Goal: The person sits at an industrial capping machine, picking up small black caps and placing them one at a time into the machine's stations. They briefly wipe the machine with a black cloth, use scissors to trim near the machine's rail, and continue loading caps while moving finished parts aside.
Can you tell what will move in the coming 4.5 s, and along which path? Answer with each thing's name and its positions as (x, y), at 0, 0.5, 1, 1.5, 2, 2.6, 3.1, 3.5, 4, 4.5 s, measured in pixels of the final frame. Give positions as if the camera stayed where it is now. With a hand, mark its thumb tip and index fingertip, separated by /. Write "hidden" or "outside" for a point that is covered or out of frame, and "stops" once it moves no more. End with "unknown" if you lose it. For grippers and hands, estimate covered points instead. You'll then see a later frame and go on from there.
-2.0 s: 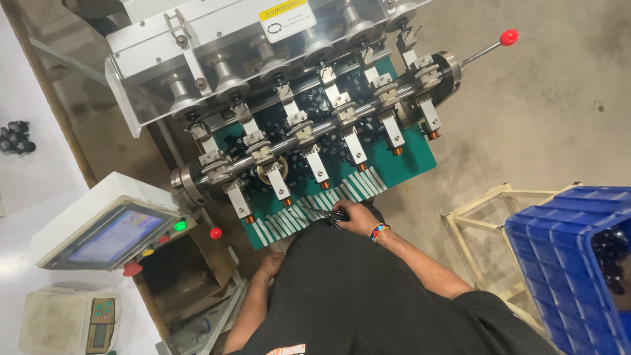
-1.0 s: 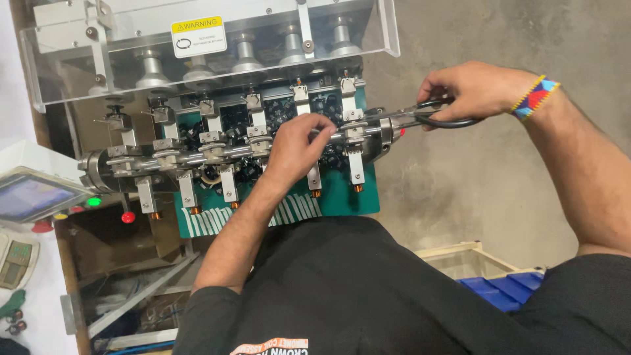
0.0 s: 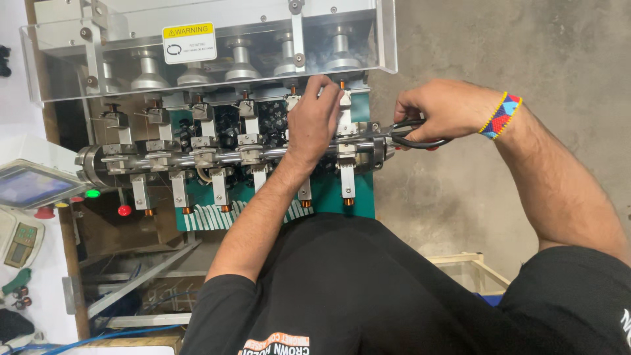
black-handled scissors: (392, 134) (410, 175) (350, 153) (343, 153) (353, 168) (288, 150) (303, 162) (249, 151) (250, 150) (214, 149)
left hand: (336, 97)/(333, 91) (354, 109)/(350, 110) (287, 107)/(283, 109) (287, 100)/(282, 98) (312, 114)/(306, 114) (252, 120)/(246, 120) (269, 115)/(265, 113) (191, 113)/(188, 116) (214, 124)/(209, 121) (155, 120)/(155, 124)
right hand: (410, 141)/(407, 123) (419, 185)/(411, 160) (360, 160)/(361, 135) (354, 156)/(354, 137) (366, 177)/(365, 160) (297, 156)/(298, 133) (314, 172)/(314, 152) (261, 160)/(260, 135) (265, 158)/(264, 137) (225, 163)/(224, 138)

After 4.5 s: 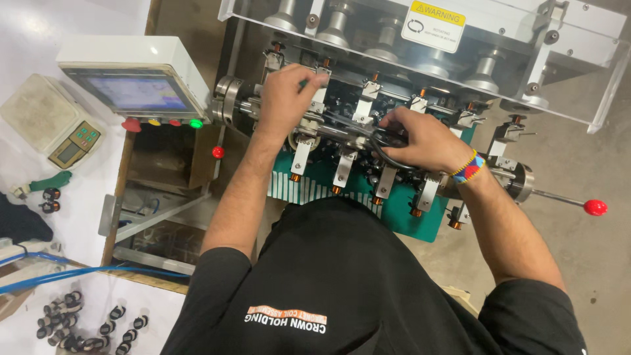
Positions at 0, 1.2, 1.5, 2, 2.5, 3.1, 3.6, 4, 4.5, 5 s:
black-handled scissors: (373, 133) (349, 180) (351, 201) (374, 213) (392, 223) (321, 131) (302, 118) (346, 203) hidden hidden
left hand: (328, 82)/(318, 84) (365, 111)/(359, 99) (396, 99)/(392, 86) (362, 109)/(363, 108) (385, 105)/(386, 103) (248, 54)/(242, 54) (272, 79)/(267, 81) (287, 83)/(287, 80) (295, 106)/(281, 107) (420, 243)/(417, 232)
right hand: (384, 152)/(385, 126) (361, 196)/(361, 172) (365, 218)/(363, 195) (385, 227)/(382, 206) (403, 238)/(399, 214) (333, 152)/(338, 123) (312, 129)/(317, 108) (353, 215)/(351, 199) (410, 193)/(421, 188) (398, 202)/(407, 191)

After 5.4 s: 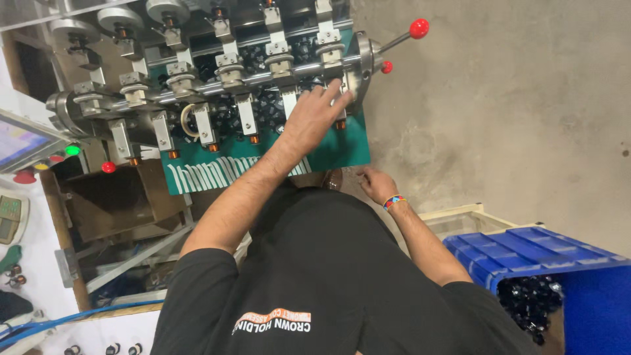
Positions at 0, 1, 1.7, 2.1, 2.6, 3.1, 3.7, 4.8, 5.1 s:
black bobbin with copper coil: (340, 125) (341, 125) (235, 175) (212, 169) (241, 168) (256, 170) (240, 167) (242, 181) (282, 162)
white tape strip: hidden (302, 157) (302, 157) (302, 157) (302, 157) (287, 162) (259, 177) (251, 182) hidden
left hand: (326, 114)/(343, 95) (340, 151)/(341, 154) (245, 183)/(246, 165) (221, 176)/(221, 161) (246, 176)/(242, 164) (264, 181)/(250, 159) (250, 175)/(243, 156) (249, 188)/(246, 151) (288, 185)/(283, 160)
right hand: (359, 178)/(358, 172) (343, 119)/(338, 130) (261, 169)/(260, 193) (231, 197)/(233, 209) (292, 160)/(293, 149) (282, 169)/(281, 165) (260, 180)/(264, 179) (248, 193)/(243, 175) (297, 179)/(302, 172)

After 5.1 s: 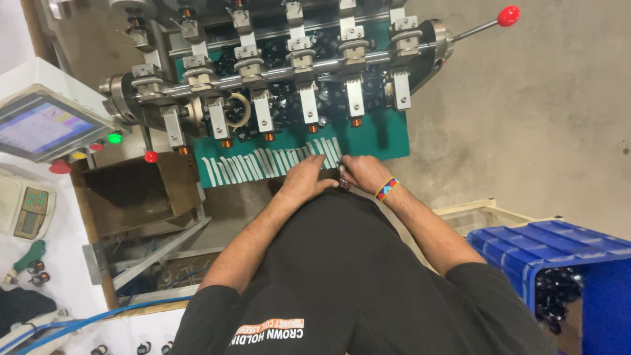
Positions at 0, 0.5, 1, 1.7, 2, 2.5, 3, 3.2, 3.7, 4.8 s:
black bobbin with copper coil: (334, 153) (379, 129) stops
black bobbin with copper coil: (357, 121) (357, 121) (355, 124) (298, 166) (292, 160) (326, 158) (319, 151) (308, 160) (284, 160) (321, 167)
white tape strip: (337, 150) (337, 150) (337, 150) (337, 150) (337, 150) (337, 150) (337, 150) (337, 150) (296, 185) (328, 166)
left hand: (336, 176)/(330, 151) (334, 130)/(331, 126) (352, 126)/(353, 125) (302, 173)/(306, 153) (293, 167)/(301, 148) (322, 167)/(323, 147) (318, 161)/(312, 144) (310, 170)/(300, 151) (292, 171)/(279, 142) (316, 171)/(325, 155)
right hand: (343, 170)/(346, 164) (373, 140)/(374, 129) (356, 120)/(346, 123) (316, 155)/(316, 180) (317, 171)/(314, 183) (338, 159)/(341, 171) (327, 171)/(324, 176) (332, 142)/(333, 130) (301, 173)/(298, 165) (332, 157)/(334, 152)

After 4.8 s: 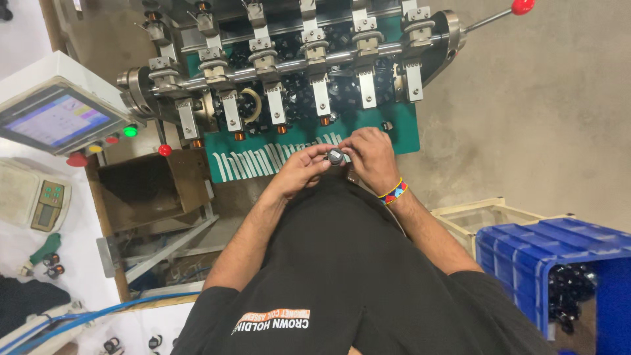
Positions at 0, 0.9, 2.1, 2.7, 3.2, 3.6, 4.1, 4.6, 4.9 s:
black bobbin with copper coil: (335, 157) (394, 138) hidden hidden hidden hidden hidden hidden hidden
left hand: (328, 163)/(337, 148) (317, 126)/(330, 99) (346, 116)/(345, 108) outside outside outside outside outside/(324, 2) (304, 5)/(293, 3)
right hand: (345, 149)/(346, 144) (387, 142)/(389, 127) (326, 138)/(326, 153) (381, 150)/(378, 166) (390, 147)/(388, 163) (384, 147)/(383, 165) (384, 151)/(383, 168) (380, 146)/(381, 165) (368, 150)/(370, 168)

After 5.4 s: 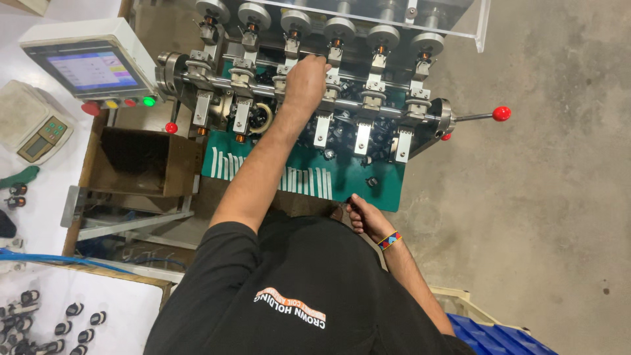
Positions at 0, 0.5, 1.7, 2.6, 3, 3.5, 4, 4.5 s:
black bobbin with copper coil: hidden (321, 195) (297, 193) (324, 170) (304, 181) (281, 175) (300, 178) (313, 165)
white tape strip: (329, 185) (329, 185) (329, 185) (329, 185) (329, 185) (296, 191) (300, 198) (314, 176)
left hand: (328, 67)/(326, 64) (279, 104)/(276, 95) (284, 201)/(300, 186) (319, 177)/(318, 164) (302, 190)/(298, 173) (280, 188)/(275, 157) (294, 187)/(303, 170) (307, 177)/(307, 158)
right hand: (354, 194)/(351, 211) (327, 187)/(326, 205) (307, 189)/(301, 207) (326, 203)/(322, 214) (334, 183)/(338, 175) (304, 191)/(304, 185) (305, 181)/(317, 166) (319, 192)/(316, 197)

